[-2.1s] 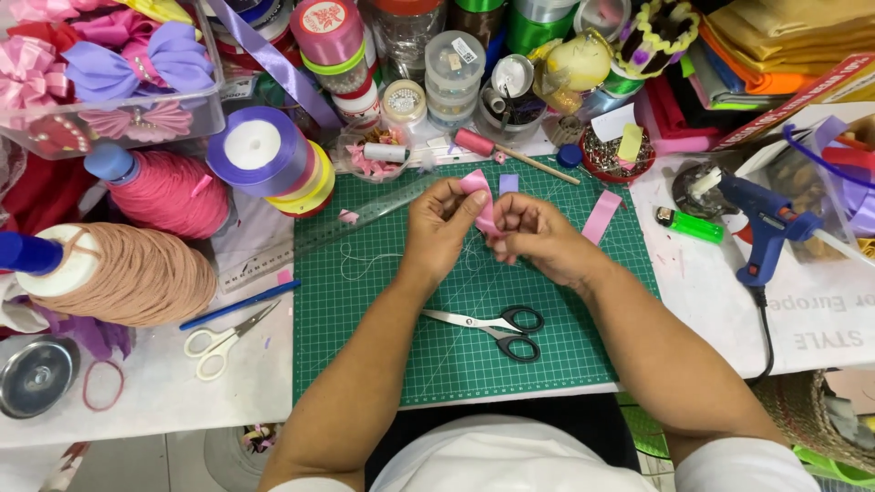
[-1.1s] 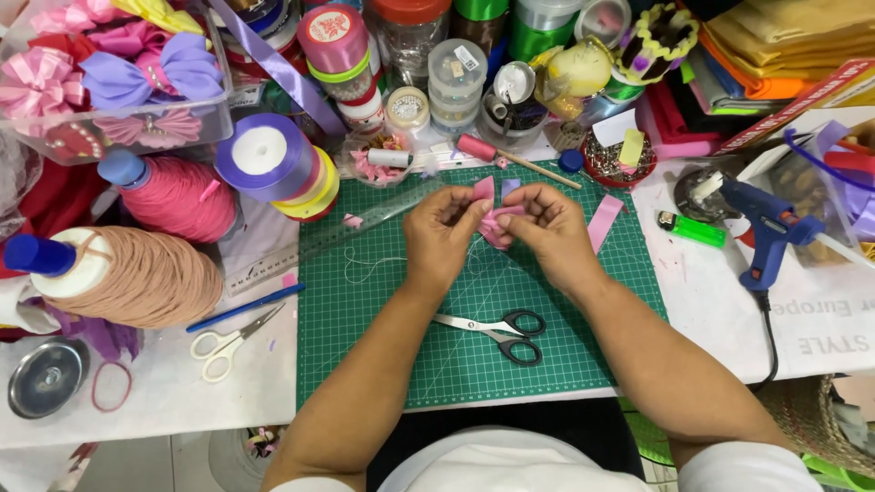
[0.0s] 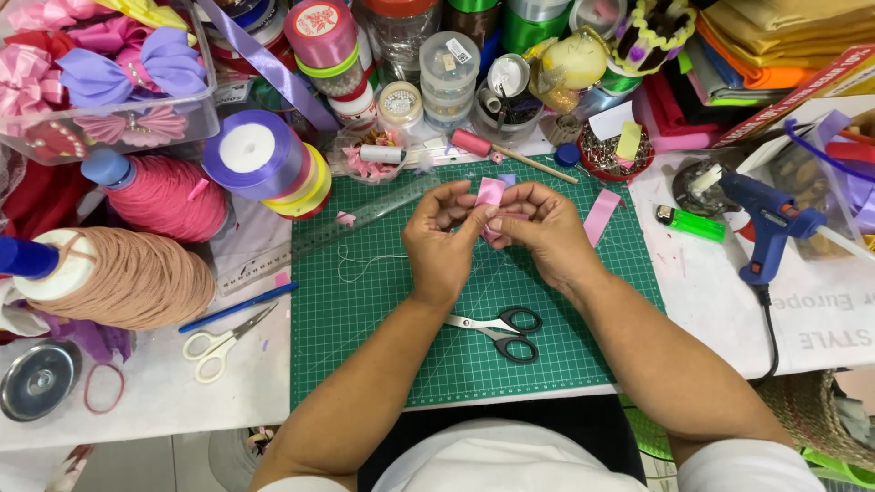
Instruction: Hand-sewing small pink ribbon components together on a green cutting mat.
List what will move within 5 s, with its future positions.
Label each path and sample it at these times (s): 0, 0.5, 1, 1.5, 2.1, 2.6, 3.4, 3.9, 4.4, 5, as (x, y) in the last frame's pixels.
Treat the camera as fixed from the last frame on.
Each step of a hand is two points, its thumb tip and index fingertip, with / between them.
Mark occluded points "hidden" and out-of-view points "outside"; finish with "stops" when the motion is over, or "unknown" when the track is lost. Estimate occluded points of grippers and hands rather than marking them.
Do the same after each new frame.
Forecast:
pink satin ribbon strip: (491, 200) (502, 197) (496, 200) (493, 202) (500, 205) (503, 197) (508, 195) (507, 195) (503, 195) (493, 207)
left hand: (492, 207)/(469, 185) (505, 213)/(469, 178) (493, 207)/(457, 176) (484, 203)/(455, 177) (493, 208)/(481, 190) (503, 216)/(495, 207) (501, 215)/(503, 203) (517, 222)/(498, 200) (502, 210)/(499, 206) (478, 195)/(475, 199)
right hand: (487, 223)/(497, 201) (496, 214)/(510, 191) (501, 208)/(508, 190) (524, 190)/(507, 182) (500, 221)/(498, 201) (500, 204)/(508, 201) (504, 194)/(505, 191) (505, 193)/(507, 195) (501, 195)/(502, 194) (494, 222)/(501, 201)

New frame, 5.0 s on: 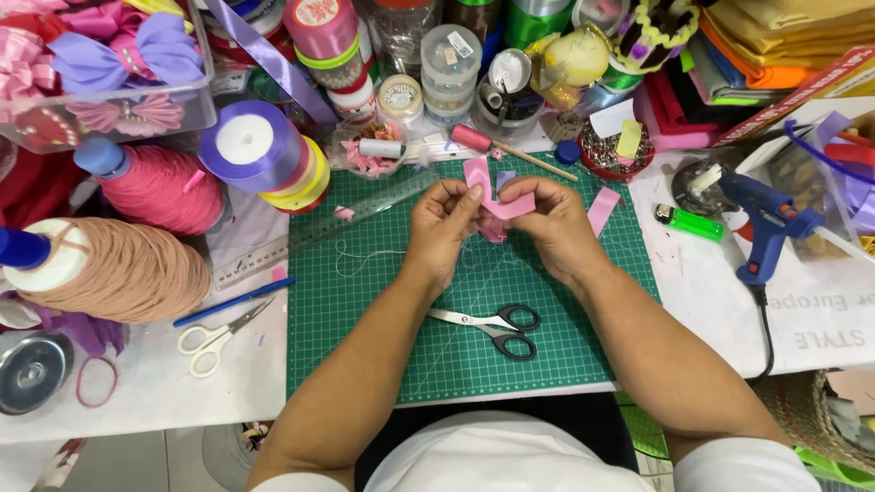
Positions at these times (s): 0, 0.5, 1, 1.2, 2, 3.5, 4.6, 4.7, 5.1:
left hand: (477, 188)/(474, 192) (479, 186)/(467, 190) (482, 193)/(464, 179) (486, 196)/(466, 180) (482, 205)/(470, 178) (484, 215)/(477, 173) (501, 219)/(488, 164) (501, 220)/(491, 165) (499, 213)/(479, 160)
right hand: (494, 215)/(501, 194) (478, 219)/(488, 202) (485, 206)/(493, 201) (489, 202)/(497, 201) (491, 219)/(488, 194) (491, 223)/(493, 217) (498, 209)/(497, 202) stops

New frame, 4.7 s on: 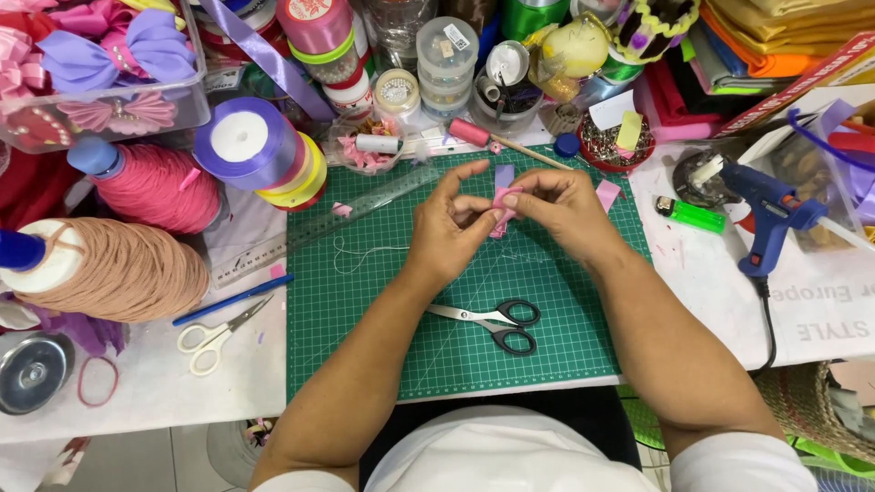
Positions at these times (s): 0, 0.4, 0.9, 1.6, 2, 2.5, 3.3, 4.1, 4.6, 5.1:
pink satin ribbon strip: (505, 201) (505, 200) (499, 197) (510, 189) (509, 191) (509, 193) (518, 181) (516, 184) (509, 191) (506, 192)
folded pink ribbon piece: (498, 228) (498, 228) (498, 228) (498, 228) (489, 221) (491, 209) (481, 195) stops
left hand: (500, 216)/(490, 161) (498, 210)/(477, 156) (490, 204)/(464, 158) (482, 217)/(468, 213) (493, 234)/(473, 217) (500, 219)/(491, 203) (483, 199)/(469, 166) (487, 204)/(481, 167) (480, 203)/(471, 161) (480, 206)/(469, 160)
right hand: (496, 203)/(497, 199) (495, 205)/(495, 200) (495, 207)/(498, 202) (506, 194)/(513, 192) (503, 199)/(510, 195) (496, 202)/(501, 196) (515, 186)/(523, 187) (511, 191)/(518, 190) (502, 197)/(509, 196) (498, 198)/(506, 198)

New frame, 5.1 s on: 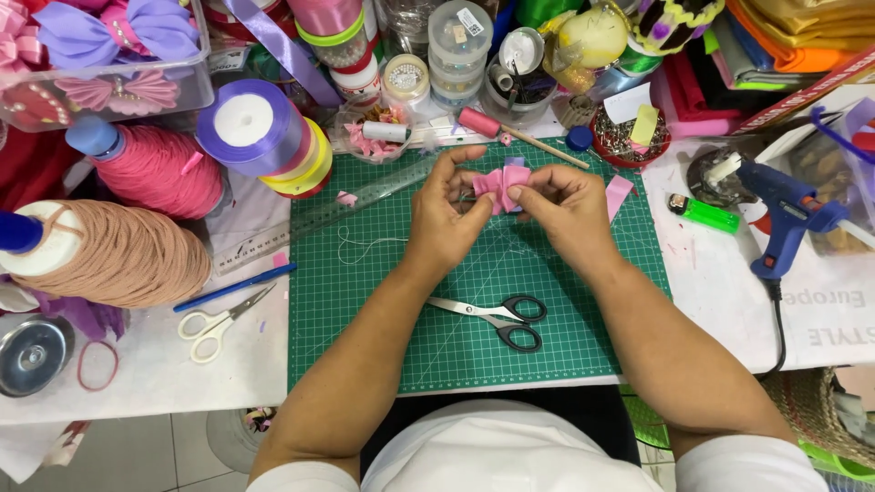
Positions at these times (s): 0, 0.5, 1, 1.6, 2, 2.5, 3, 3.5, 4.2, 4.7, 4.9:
pink satin ribbon strip: (515, 184) (512, 187) (512, 188) (519, 182) (521, 181) (519, 183) (521, 177) (522, 175) (521, 178) (527, 173) (543, 177)
folded pink ribbon piece: (488, 189) (486, 188) (487, 189) (487, 186) (487, 190) (488, 186) (476, 182) (488, 207) (490, 207) (491, 207) (496, 214)
left hand: (488, 198)/(479, 151) (489, 197)/(478, 150) (493, 196)/(484, 146) (491, 190)/(478, 141) (494, 192)/(478, 139) (495, 190)/(478, 141) (472, 188)/(471, 172) (521, 208)/(504, 184) (512, 199)/(510, 193) (490, 181)/(501, 187) (500, 209)/(506, 184)
right hand: (507, 191)/(515, 191) (503, 193)/(509, 192) (502, 193)/(509, 190) (516, 190)/(519, 187) (522, 188)/(522, 185) (515, 190)/(516, 186) (522, 182)/(522, 180) (521, 179)/(523, 175) (515, 181)/(515, 177) (525, 177)/(526, 172) (540, 178)/(539, 176)

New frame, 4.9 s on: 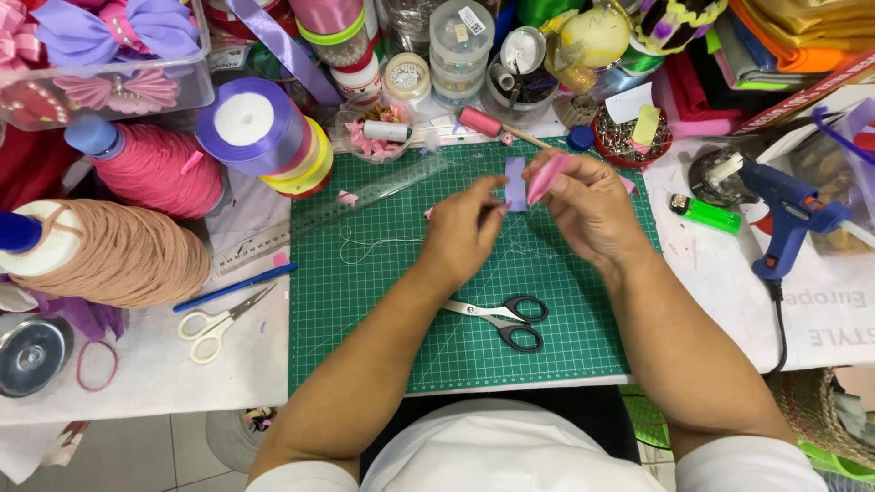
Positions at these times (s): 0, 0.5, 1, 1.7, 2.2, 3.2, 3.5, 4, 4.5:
pink satin ribbon strip: (545, 176) (525, 185) (512, 183) (499, 183) (481, 189) (508, 173) (487, 164) (481, 167) (491, 192)
folded pink ribbon piece: (499, 213) (512, 230) stops
left hand: (502, 208)/(508, 183) (509, 190)/(512, 171) (494, 183)/(498, 181) (484, 173)/(482, 155) (478, 179)/(469, 157) (500, 190)/(488, 152) (485, 174)/(471, 151) (489, 170)/(486, 168) (505, 184)/(499, 188)
right hand: (542, 177)/(541, 175) (523, 189)/(522, 187) (530, 178)/(517, 173) (511, 195)/(505, 198) (503, 202)/(495, 208) (517, 187)/(528, 178) (505, 192)/(519, 174) (497, 200)/(508, 177) (502, 202)/(511, 174)

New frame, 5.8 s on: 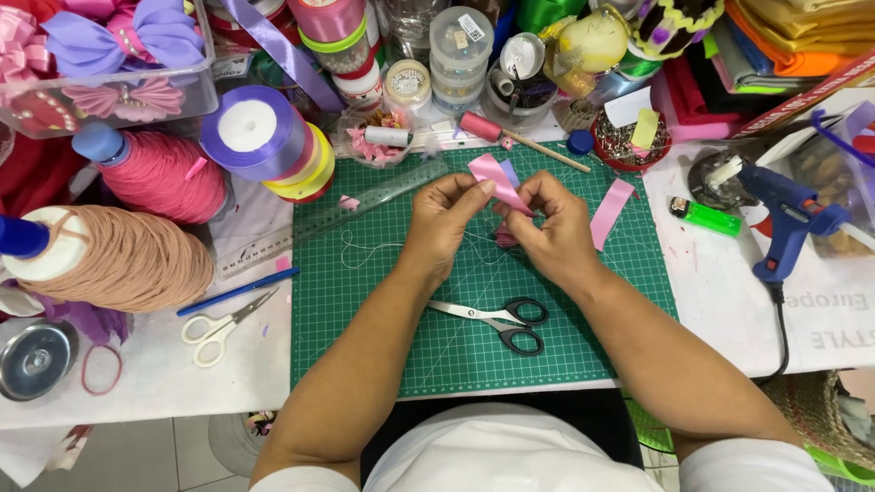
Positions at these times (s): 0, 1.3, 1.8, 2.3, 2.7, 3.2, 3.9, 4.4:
left hand: (495, 183)/(489, 189) (507, 196)/(482, 159) (501, 197)/(479, 159) (501, 197)/(477, 155) (502, 196)/(476, 155) (501, 197)/(475, 156) (490, 193)/(472, 158) (501, 206)/(490, 166)
right hand: (502, 211)/(516, 212) (505, 200)/(514, 187) (518, 191)/(525, 172) (502, 201)/(519, 174) (507, 198)/(521, 173) (504, 199)/(520, 172) (538, 188)/(515, 165) (500, 221)/(499, 203)

